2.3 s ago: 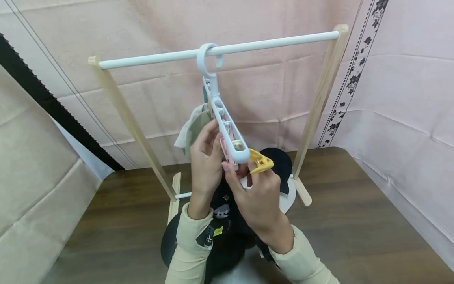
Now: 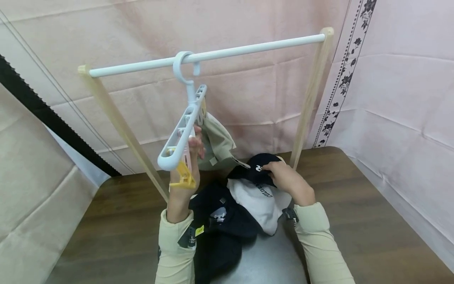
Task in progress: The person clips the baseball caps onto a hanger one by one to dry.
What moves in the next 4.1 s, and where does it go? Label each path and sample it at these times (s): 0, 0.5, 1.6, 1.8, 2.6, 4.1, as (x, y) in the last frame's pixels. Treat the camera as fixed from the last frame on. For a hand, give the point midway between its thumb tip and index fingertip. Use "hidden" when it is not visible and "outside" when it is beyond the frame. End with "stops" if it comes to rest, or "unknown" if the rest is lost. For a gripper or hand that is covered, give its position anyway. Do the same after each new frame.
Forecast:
navy cap with letter R: (257, 169) (259, 175) (261, 166) (262, 165) (251, 175) (264, 186)
left hand: (199, 135) (194, 138) (191, 135) (190, 135) (199, 135) (197, 133)
right hand: (263, 172) (271, 184) (241, 179) (236, 181) (255, 159) (268, 156)

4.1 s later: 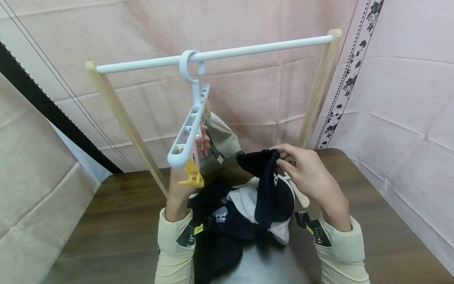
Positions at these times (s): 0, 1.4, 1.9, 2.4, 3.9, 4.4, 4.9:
white plastic hanger with colored clips: (196, 115) (193, 115) hidden hidden (211, 111) (208, 111) (200, 114)
navy cap with letter R: (270, 187) (229, 197) (216, 194) (207, 192) (206, 185) (214, 191) (214, 185)
left hand: (202, 132) (187, 138) unknown
right hand: (272, 157) (230, 161) (220, 155) (212, 152) (223, 141) (223, 147) (225, 155)

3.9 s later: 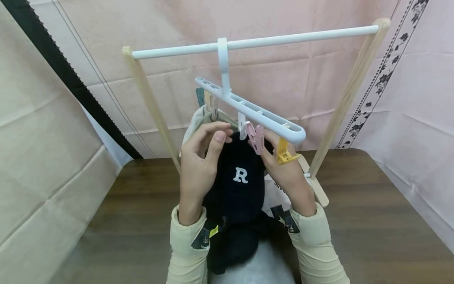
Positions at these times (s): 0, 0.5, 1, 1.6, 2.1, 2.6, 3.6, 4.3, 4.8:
white plastic hanger with colored clips: (238, 103) (236, 103) (230, 105) (220, 105) (222, 106) (222, 107) (223, 105) stops
navy cap with letter R: (239, 177) (245, 182) (249, 178) (246, 182) stops
white Colorado cap: (274, 196) (274, 196) (274, 196) (274, 196) (292, 209) (296, 189) (291, 199) (303, 198) (310, 215)
left hand: (226, 130) (242, 131) (230, 129) (220, 130) (221, 132) (219, 133) (221, 134) (224, 134) (227, 136)
right hand: (249, 134) (247, 140) (249, 148) (265, 182) (265, 203) (263, 210) (277, 184) (282, 171) (284, 183)

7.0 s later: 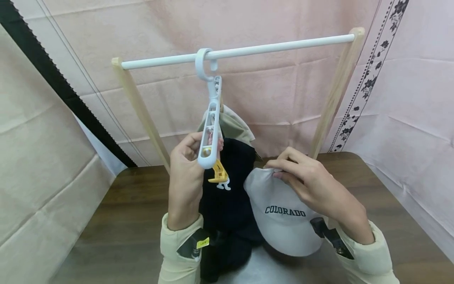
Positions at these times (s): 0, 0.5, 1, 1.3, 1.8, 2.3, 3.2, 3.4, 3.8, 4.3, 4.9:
white Colorado cap: (283, 212) (278, 214) (269, 215) (263, 216) (254, 212) (257, 214) (254, 212) (258, 214) (254, 222) (247, 213) (245, 211)
right hand: (268, 173) (263, 172) (251, 181) (239, 174) (233, 166) (231, 172) (233, 165) (236, 168) (238, 177) (234, 168) (238, 161)

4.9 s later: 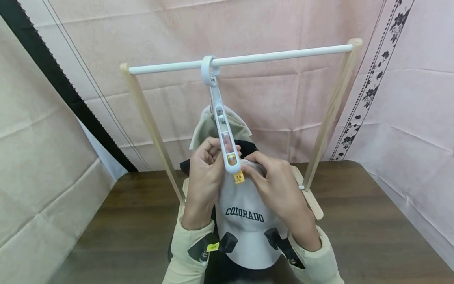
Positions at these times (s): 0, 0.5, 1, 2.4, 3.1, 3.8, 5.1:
white plastic hanger with colored clips: (221, 117) (218, 116) (218, 115) (233, 115) (252, 109) (248, 106) (243, 108)
white Colorado cap: (245, 215) (238, 215) (228, 215) (251, 204) (266, 198) (277, 171) (282, 126)
olive green cap: (238, 129) (238, 129) (238, 129) (217, 136) (230, 144) (235, 158) (245, 148)
white Colorado cap: (198, 133) (198, 133) (198, 133) (202, 131) (215, 135) (215, 199) (243, 212)
left hand: (229, 145) (226, 145) (227, 145) (209, 137) (215, 146) (222, 158) (254, 170)
right hand: (239, 165) (234, 161) (234, 161) (259, 157) (287, 143) (289, 162) (242, 175)

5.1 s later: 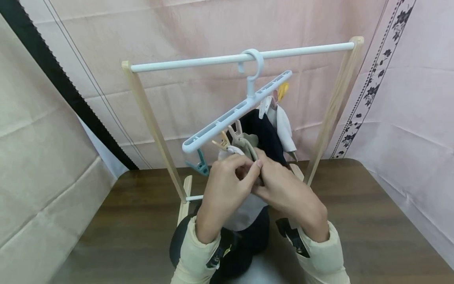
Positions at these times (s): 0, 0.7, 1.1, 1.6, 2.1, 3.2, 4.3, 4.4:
white plastic hanger with colored clips: (246, 106) (252, 106) (255, 107) (256, 107) (261, 108) (269, 105) (271, 109) (273, 110)
olive green cap: (248, 147) (264, 146) (269, 147) (273, 146) (302, 149) stops
white Colorado cap: (246, 211) (259, 189) (258, 191) (259, 192) (266, 202) (267, 198) (269, 192) (269, 192)
left hand: (257, 168) (220, 177) (217, 151) (239, 161) (249, 163) (256, 162) (232, 162) (232, 165)
right hand: (245, 173) (267, 162) (273, 163) (273, 145) (251, 150) (262, 154) (269, 161) (272, 161)

